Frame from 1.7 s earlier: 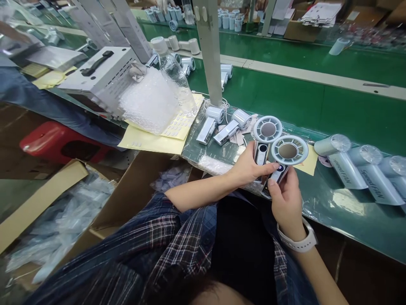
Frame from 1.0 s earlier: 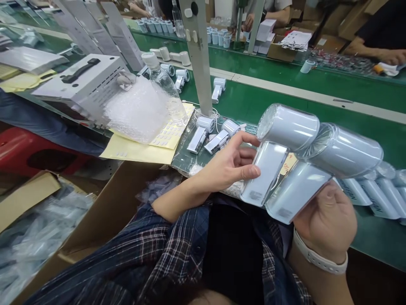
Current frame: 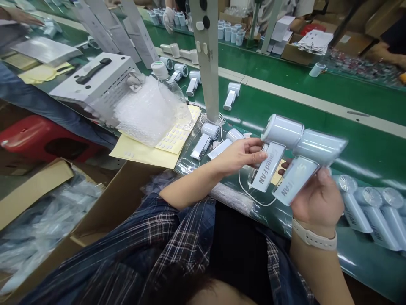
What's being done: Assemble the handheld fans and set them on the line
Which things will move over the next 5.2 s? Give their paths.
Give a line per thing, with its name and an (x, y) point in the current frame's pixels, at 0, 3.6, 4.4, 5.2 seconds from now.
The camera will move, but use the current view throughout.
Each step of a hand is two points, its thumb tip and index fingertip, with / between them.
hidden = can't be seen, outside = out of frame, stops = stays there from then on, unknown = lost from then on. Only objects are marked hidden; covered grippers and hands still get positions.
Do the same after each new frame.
light blue handheld fan: (274, 148) (313, 185) (353, 185) (360, 191)
light blue handheld fan: (308, 163) (336, 195) (384, 201) (386, 199)
right hand: (321, 167)/(309, 156) (326, 198)/(351, 193) (334, 187)/(343, 187) (278, 174)/(275, 179)

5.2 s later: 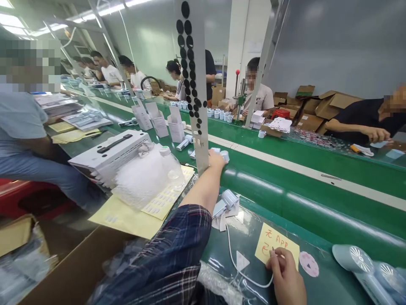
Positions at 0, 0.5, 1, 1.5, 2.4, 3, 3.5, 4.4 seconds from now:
light blue handheld fan: (223, 157) (234, 162) (270, 189) (281, 191) (222, 232) (213, 233) (224, 239) (254, 242)
light blue handheld fan: hidden hidden hidden (272, 176) (252, 217) (245, 221) (248, 221) (293, 260)
white charging cable: (247, 278) (249, 278) (246, 274) (246, 271) (240, 277) (236, 281) (255, 291) (255, 291)
left hand: (229, 162)/(223, 158) (238, 160)/(234, 158) (274, 192)/(265, 188) (283, 195)/(274, 189) (216, 223)/(246, 234) (202, 221)/(235, 236) (225, 240)/(248, 233) (256, 268)/(255, 245)
right hand: (273, 251)/(272, 257) (274, 250)/(271, 245) (267, 251)/(264, 250) (275, 254)/(267, 253) (247, 271)/(245, 299) (250, 269)/(245, 292) (264, 272)/(264, 259) (280, 277)/(275, 259)

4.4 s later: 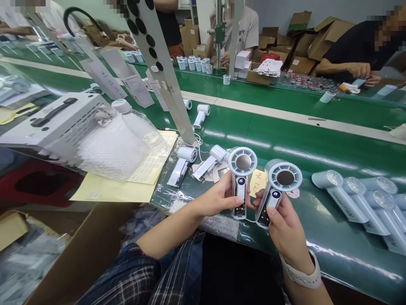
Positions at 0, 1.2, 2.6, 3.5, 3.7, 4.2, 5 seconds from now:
light blue handheld fan: (241, 176) (242, 174) (237, 186) (70, 207) (102, 185) (127, 186) (103, 203)
light blue handheld fan: (279, 188) (277, 190) (275, 199) (109, 185) (129, 168) (150, 172) (123, 188)
clear plastic bottle: (136, 127) (136, 127) (136, 127) (165, 150) (208, 214) (223, 223) (142, 128)
left hand: (246, 200)/(245, 184) (249, 190)/(243, 177) (237, 187)/(247, 189) (47, 211)/(95, 203) (82, 187)/(120, 184) (108, 187)/(143, 185) (81, 201)/(118, 198)
right hand: (268, 203)/(264, 191) (273, 198)/(267, 191) (278, 198)/(266, 194) (155, 153)/(172, 143) (220, 195)/(209, 209) (226, 197)/(215, 211) (146, 145)/(154, 128)

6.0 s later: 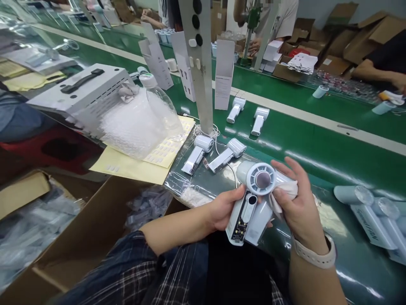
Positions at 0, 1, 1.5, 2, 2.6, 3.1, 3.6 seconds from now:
light blue handheld fan: (251, 197) (236, 204) (224, 198) (263, 187) (319, 210) (278, 193) (264, 182)
light blue handheld fan: (263, 213) (246, 218) (237, 212) (313, 201) (368, 251) (314, 217) (294, 198)
white wiping cloth: (284, 193) (255, 179) (247, 170) hidden hidden hidden hidden
left hand: (238, 183)/(258, 203) (225, 188)/(241, 216) (214, 184)/(228, 210) (268, 197)/(284, 199) (321, 226)/(317, 188) (287, 195)/(280, 182) (260, 189)/(265, 171)
right hand: (268, 182)/(277, 162) (250, 182)/(240, 159) (247, 155)/(241, 161) (284, 214)/(279, 192) (386, 262)/(346, 236) (326, 215)/(315, 197) (300, 195)/(285, 187)

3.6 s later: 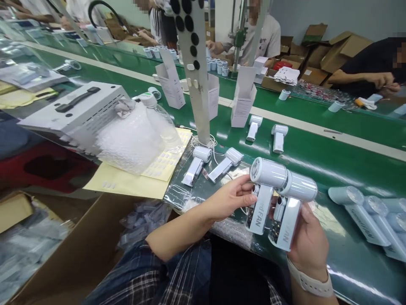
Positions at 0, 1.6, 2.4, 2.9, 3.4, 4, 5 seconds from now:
light blue handheld fan: (265, 190) (209, 171) (269, 190) (309, 215) outside hidden hidden
light blue handheld fan: (294, 203) hidden (286, 203) (334, 218) outside hidden hidden
light blue handheld fan: (226, 164) (226, 164) (226, 164) (226, 164) (228, 157) (232, 157) (209, 168)
light blue handheld fan: (254, 127) (254, 127) (254, 127) (254, 127) (254, 127) (281, 134) (257, 191)
light blue handheld fan: (278, 137) (278, 137) (278, 137) (278, 137) (278, 137) (303, 138) (280, 190)
white charging cable: (259, 226) (259, 226) (259, 226) (259, 226) (259, 226) (259, 226) (274, 227)
left hand: (261, 198)/(265, 178) (241, 184)/(240, 147) (258, 166)/(288, 190) (287, 231)/(287, 211) (229, 165)/(225, 146) (238, 159)/(230, 154) (245, 179)/(269, 192)

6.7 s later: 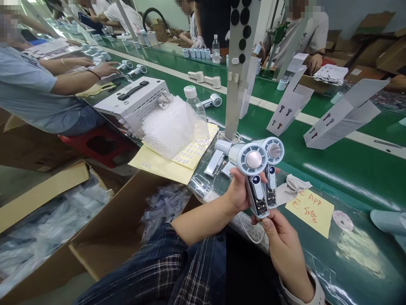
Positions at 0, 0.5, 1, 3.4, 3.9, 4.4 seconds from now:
light blue handheld fan: (254, 174) (255, 180) (273, 211) hidden (244, 170) (252, 185)
light blue handheld fan: (272, 165) (283, 182) (305, 231) hidden (268, 168) (280, 174)
white wiping cloth: (292, 188) (295, 185) (330, 215) (296, 185) stops
white charging cable: (252, 239) (243, 245) (243, 245) (248, 233) (253, 240) (258, 238)
left hand: (230, 170)/(264, 185) (234, 166)/(262, 193) (250, 180)/(273, 224) unknown
right hand: (262, 213)/(256, 223) (290, 194)/(285, 194) (322, 202)/(316, 188) (260, 211)/(249, 221) (259, 220)/(254, 233) (270, 213)/(262, 232)

